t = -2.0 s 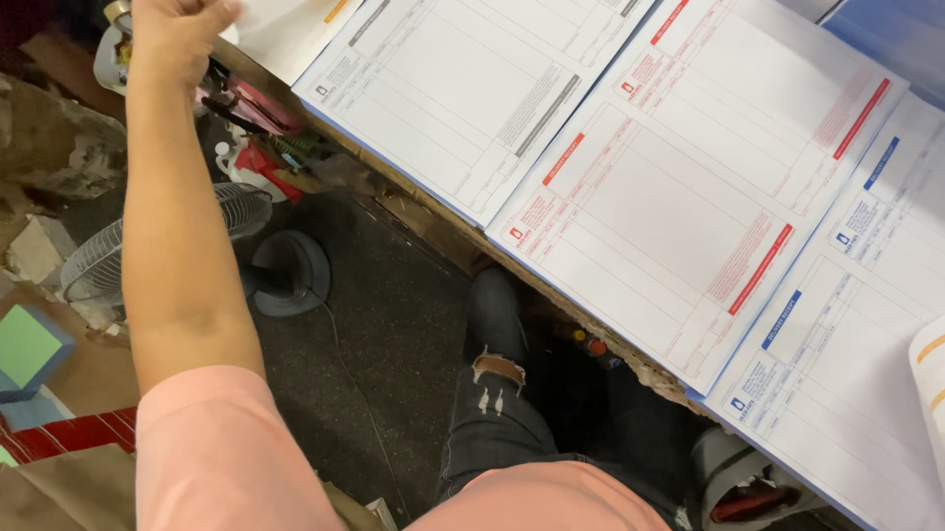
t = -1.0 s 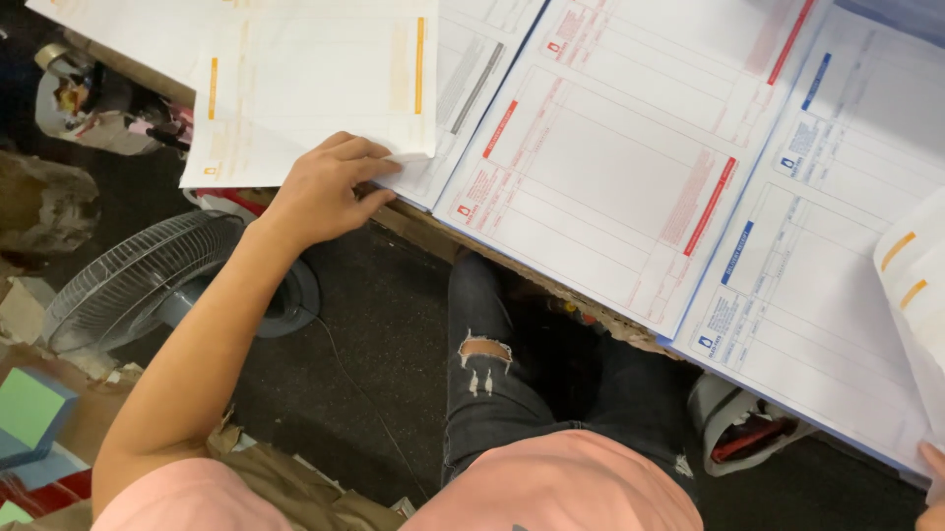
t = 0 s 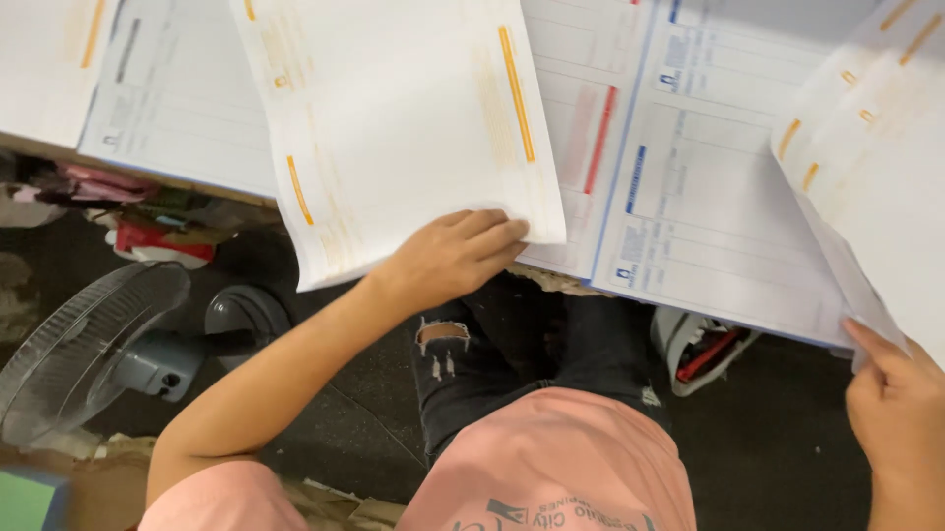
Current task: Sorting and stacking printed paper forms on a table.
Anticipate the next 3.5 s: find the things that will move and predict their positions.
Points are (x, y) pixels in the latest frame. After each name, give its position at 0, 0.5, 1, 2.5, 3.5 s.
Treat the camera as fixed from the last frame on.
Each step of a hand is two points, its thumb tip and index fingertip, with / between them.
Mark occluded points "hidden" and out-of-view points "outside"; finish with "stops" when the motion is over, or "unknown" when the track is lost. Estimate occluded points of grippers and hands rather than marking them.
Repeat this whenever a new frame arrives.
thick stack of collated forms: (879, 177) (913, 202) outside hidden outside
yellow-printed form set: (399, 118) (450, 110) (643, 161) (839, 214) hidden
left hand: (503, 258)/(522, 241) (516, 244)/(512, 235) (679, 318)/(733, 314) (877, 376)/(905, 372) (780, 303)/(805, 279)
right hand: (879, 359)/(852, 329) (875, 359)/(850, 331) outside unknown

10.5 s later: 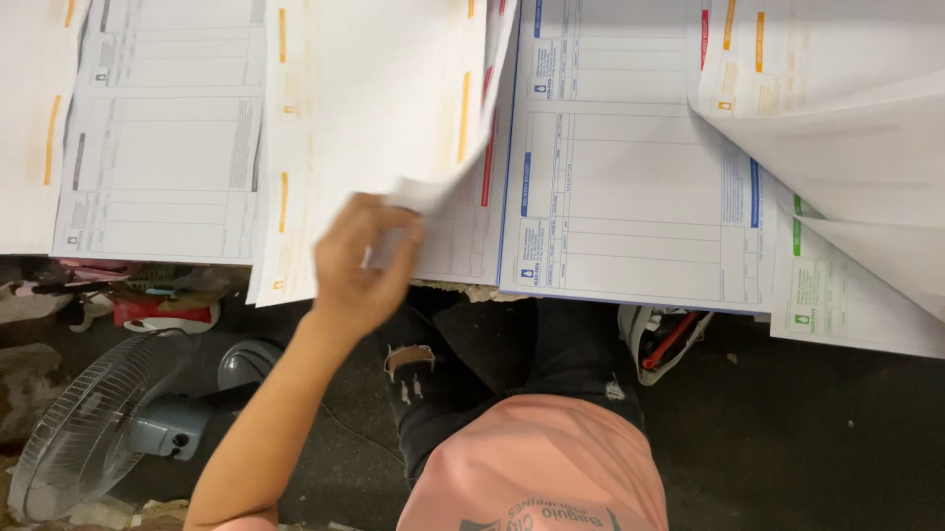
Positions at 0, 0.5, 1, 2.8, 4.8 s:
thick stack of collated forms: hidden (889, 153) outside hidden hidden
yellow-printed form set: (369, 125) (562, 149) (630, 147) (727, 159) hidden
left hand: (416, 227)/(414, 223) (622, 297)/(673, 264) (666, 286)/(665, 281) (794, 313)/(836, 303) (50, 251)/(30, 235)

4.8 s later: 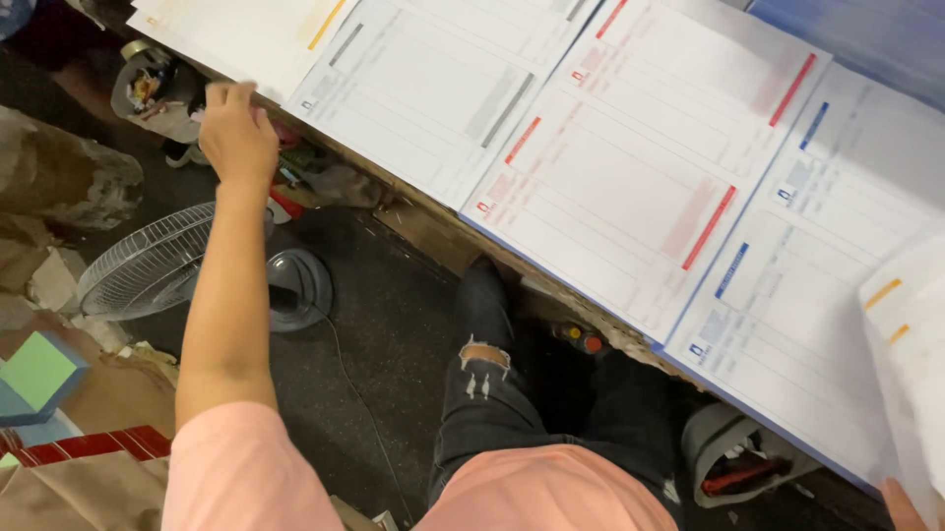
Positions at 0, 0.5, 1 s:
yellow-printed form set: (251, 32) (276, 29) (371, 89)
left hand: (264, 111)/(258, 89) (246, 39)/(239, 34) (414, 190)/(421, 180)

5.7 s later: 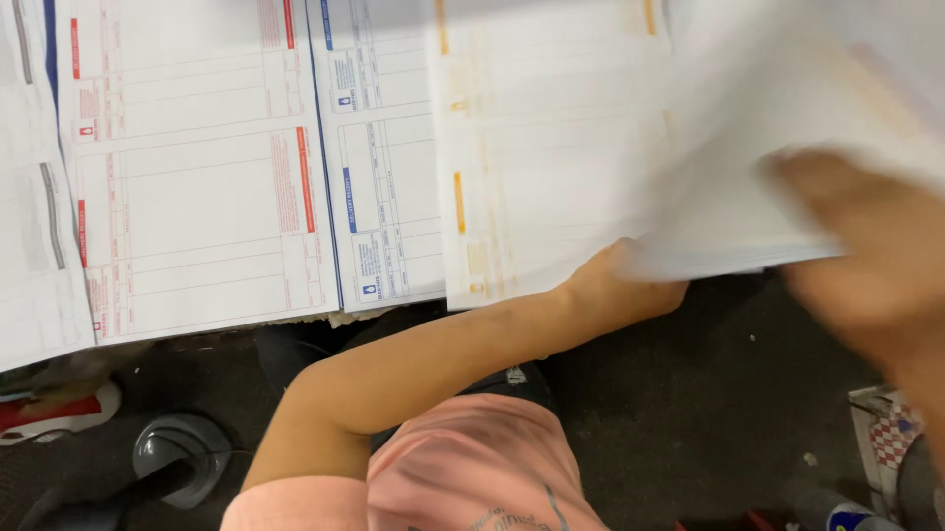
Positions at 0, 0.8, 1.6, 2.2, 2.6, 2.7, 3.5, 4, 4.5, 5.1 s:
thick stack of collated forms: hidden (717, 69) (644, 111) (600, 108) (575, 107) (530, 107) (426, 134) (378, 96) (327, 109) (380, 137)
left hand: (649, 281)/(645, 272) (617, 269)/(623, 237) (639, 234)/(626, 232) (459, 153)/(453, 131) (229, 103)/(250, 67) (198, 132)/(205, 90) (187, 138)/(195, 133) outside (58, 176)/(84, 171) (168, 158)/(154, 160)

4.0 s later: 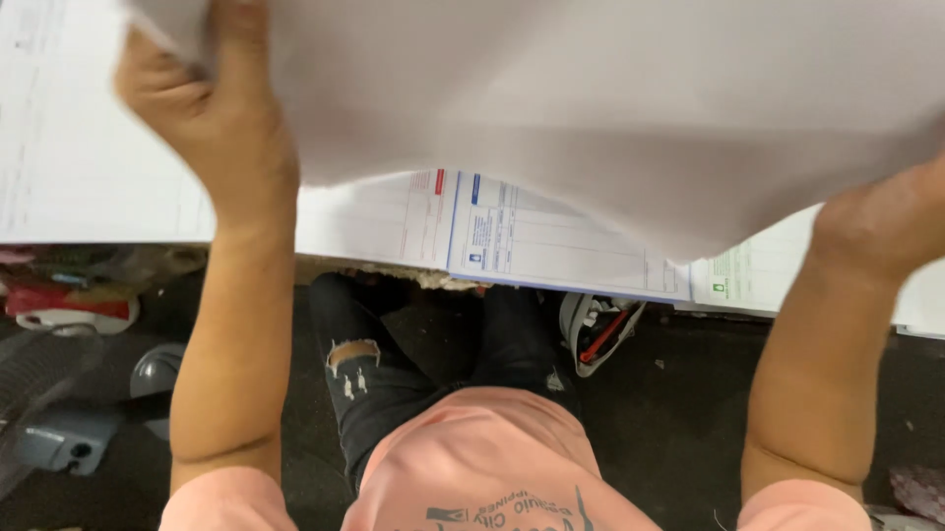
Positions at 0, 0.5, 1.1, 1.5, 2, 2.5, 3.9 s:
thick stack of collated forms: (576, 96) (561, 92) (516, 133) (499, 182) (535, 86) (550, 69) (464, 106)
left hand: (246, 3)/(253, 48) (302, 72)/(286, 76) (322, 90)/(292, 88) (364, 170)/(354, 115) (248, 49)/(242, 41) outside (276, 61)/(277, 47)
right hand: (861, 148)/(843, 167) (859, 127)/(827, 150) (714, 92)/(747, 97) (617, 166)/(620, 129) (827, 103)/(813, 103) (883, 39)/outside (716, 113)/(690, 84)

